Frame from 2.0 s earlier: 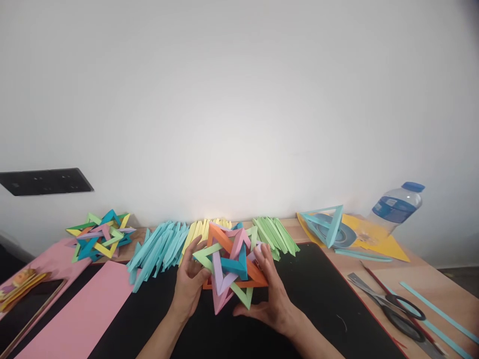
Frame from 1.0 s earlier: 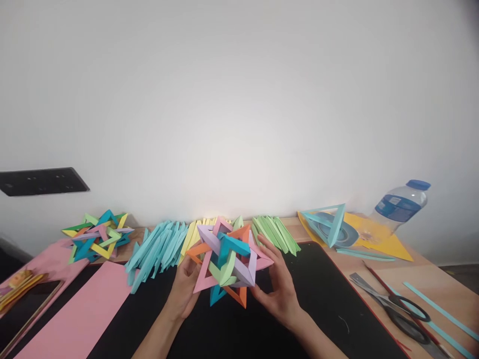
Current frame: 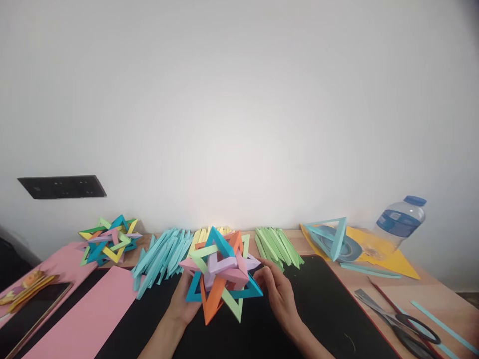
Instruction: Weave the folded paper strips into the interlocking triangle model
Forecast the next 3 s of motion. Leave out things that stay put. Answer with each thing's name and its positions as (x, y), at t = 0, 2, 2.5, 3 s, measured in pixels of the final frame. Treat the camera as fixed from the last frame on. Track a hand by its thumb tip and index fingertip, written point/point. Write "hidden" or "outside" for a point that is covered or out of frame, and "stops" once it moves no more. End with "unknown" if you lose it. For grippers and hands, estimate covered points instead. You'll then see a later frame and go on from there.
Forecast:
right hand: (266, 267)/(255, 261) (247, 292)/(237, 276) (249, 286)/(240, 275) (248, 282)/(241, 270)

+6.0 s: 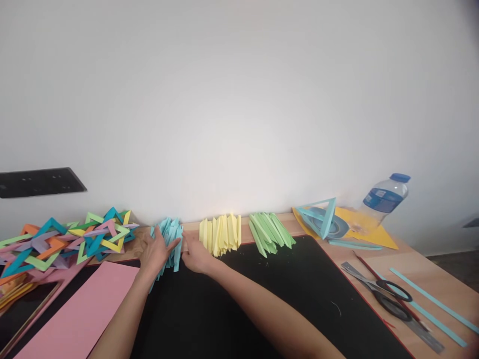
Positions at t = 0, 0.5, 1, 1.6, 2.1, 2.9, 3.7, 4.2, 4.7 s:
green folded paper strip: hidden hidden (271, 235) (214, 266) (220, 280) (214, 286) (217, 295) stops
green folded paper strip: hidden hidden hidden (256, 237) (249, 240) (256, 283) (250, 293) (254, 297) (255, 298)
left hand: (177, 235)/(161, 226) (232, 268)/(235, 266) (231, 274)/(236, 275) (218, 257)/(220, 259) (231, 265)/(230, 266) (223, 258)/(227, 262) (229, 265)/(228, 278) stops
right hand: (185, 253)/(179, 234) (259, 239)/(260, 241) (267, 246)/(269, 252) (228, 286)/(238, 280) (262, 254)/(249, 252) (246, 252)/(243, 252) (237, 270)/(232, 266) stops

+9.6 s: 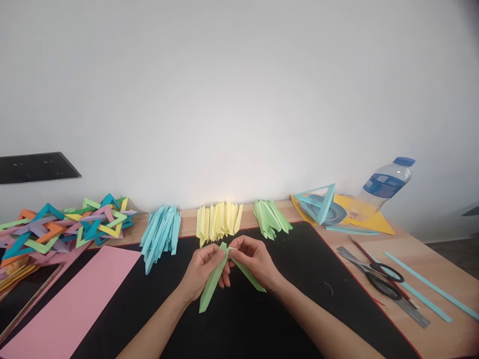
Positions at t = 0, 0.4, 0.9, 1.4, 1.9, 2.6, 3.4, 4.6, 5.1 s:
green folded paper strip: (213, 279) (213, 277) (212, 280) (213, 284) (215, 287) (215, 286) (215, 284) (221, 270) (220, 272)
right hand: (229, 251)/(231, 252) (230, 252)/(236, 251) (231, 249)/(233, 249) (230, 249)/(232, 249) (231, 248)/(232, 248) (230, 250)/(229, 250) (229, 252)/(230, 252) (236, 237)/(239, 244) (236, 238)/(239, 245)

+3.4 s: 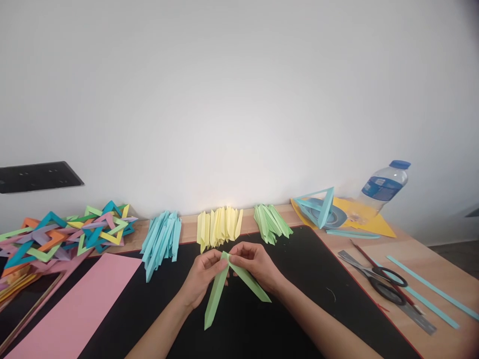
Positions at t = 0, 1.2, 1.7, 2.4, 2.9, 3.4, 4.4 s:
green folded paper strip: (216, 291) (222, 276) (221, 278) (222, 281) (221, 289) (220, 294) (220, 294)
right hand: (229, 258)/(231, 258) (237, 242)/(239, 250) (237, 243)/(239, 251) (240, 244)/(242, 251) (235, 249)/(236, 257) (232, 256)/(234, 257) (233, 255)/(230, 250)

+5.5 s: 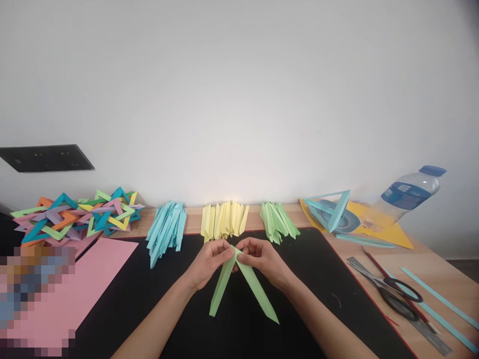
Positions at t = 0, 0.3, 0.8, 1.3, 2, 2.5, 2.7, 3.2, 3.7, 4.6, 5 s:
green folded paper strip: (222, 283) (219, 284) (218, 283) (222, 279) (221, 279) (220, 279) (222, 276) (226, 264) hidden hidden hidden
green folded paper strip: (257, 288) (254, 286) (251, 288) (252, 282) (250, 282) (254, 288) (254, 283) (249, 281) (238, 289) (222, 268) (216, 261)
green folded paper strip: hidden hidden hidden hidden hidden hidden hidden hidden hidden (262, 214) (260, 269)
left hand: (238, 250)/(235, 259) (238, 250)/(235, 258) (239, 249)/(235, 249) (239, 249)/(237, 252) (238, 248)/(238, 253) (236, 246)/(233, 256) (236, 246)/(234, 254) (240, 258)/(241, 244) (244, 259)/(241, 246) (224, 240)/(222, 229) (218, 236)/(216, 223)
right hand: (237, 256)/(237, 252) (239, 254)/(239, 259) (236, 255)/(239, 259) (237, 254)/(242, 255) (236, 256)/(239, 253) (237, 250)/(239, 256) (240, 247)/(241, 254) (242, 248)/(244, 248) (247, 238)/(246, 246) (267, 223)/(268, 218) (275, 265)/(273, 265)

